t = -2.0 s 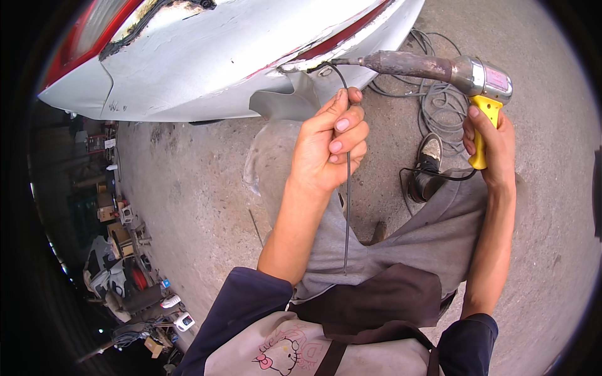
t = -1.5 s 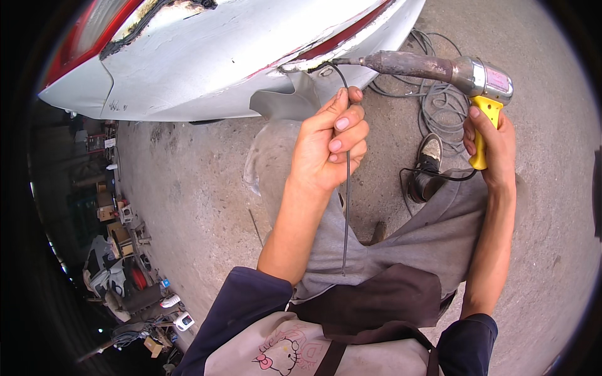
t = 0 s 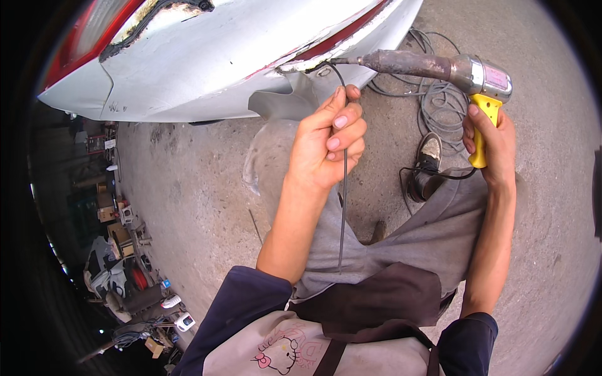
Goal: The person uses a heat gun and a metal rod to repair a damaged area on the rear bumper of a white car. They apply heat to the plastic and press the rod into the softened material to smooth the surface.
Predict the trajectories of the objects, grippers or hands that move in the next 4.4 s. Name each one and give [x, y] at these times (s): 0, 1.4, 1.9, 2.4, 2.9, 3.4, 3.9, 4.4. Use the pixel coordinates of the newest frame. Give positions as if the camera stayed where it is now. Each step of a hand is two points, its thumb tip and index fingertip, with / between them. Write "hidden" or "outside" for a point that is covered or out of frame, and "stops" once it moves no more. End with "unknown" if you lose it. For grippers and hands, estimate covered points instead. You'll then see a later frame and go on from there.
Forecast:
long dark grey welding rod: [345, 162] [368, 169] [355, 177] [342, 178] [333, 179] stops
left hand: [336, 90]/[351, 92] [341, 124]/[360, 114] [330, 126]/[347, 121] [331, 130]/[341, 119] [322, 125]/[339, 116] [328, 129]/[340, 119] stops

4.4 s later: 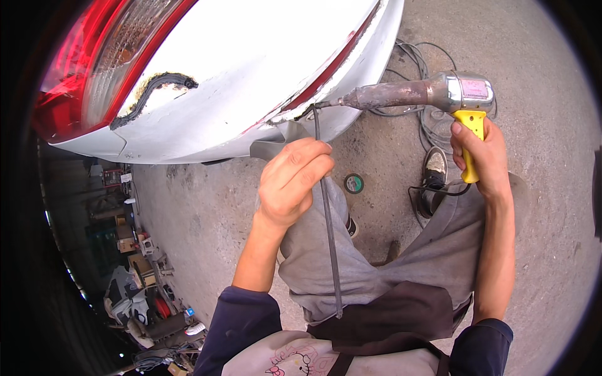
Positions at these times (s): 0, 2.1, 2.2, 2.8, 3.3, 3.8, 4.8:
heat gun with yellow handle: [442, 92] [445, 91] [444, 91] [446, 91] [448, 90] [441, 58] [429, 43]
left hand: [319, 167]/[324, 159] [322, 164]/[327, 157] [322, 164]/[327, 157] [328, 162]/[329, 153] [328, 161]/[328, 152] [324, 153]/[332, 147] [329, 151]/[330, 145]
right hand: [453, 125]/[457, 129] [455, 124]/[460, 133] [455, 124]/[460, 133] [455, 123]/[460, 130] [458, 123]/[460, 128] [462, 86]/[466, 91] [453, 67]/[457, 70]

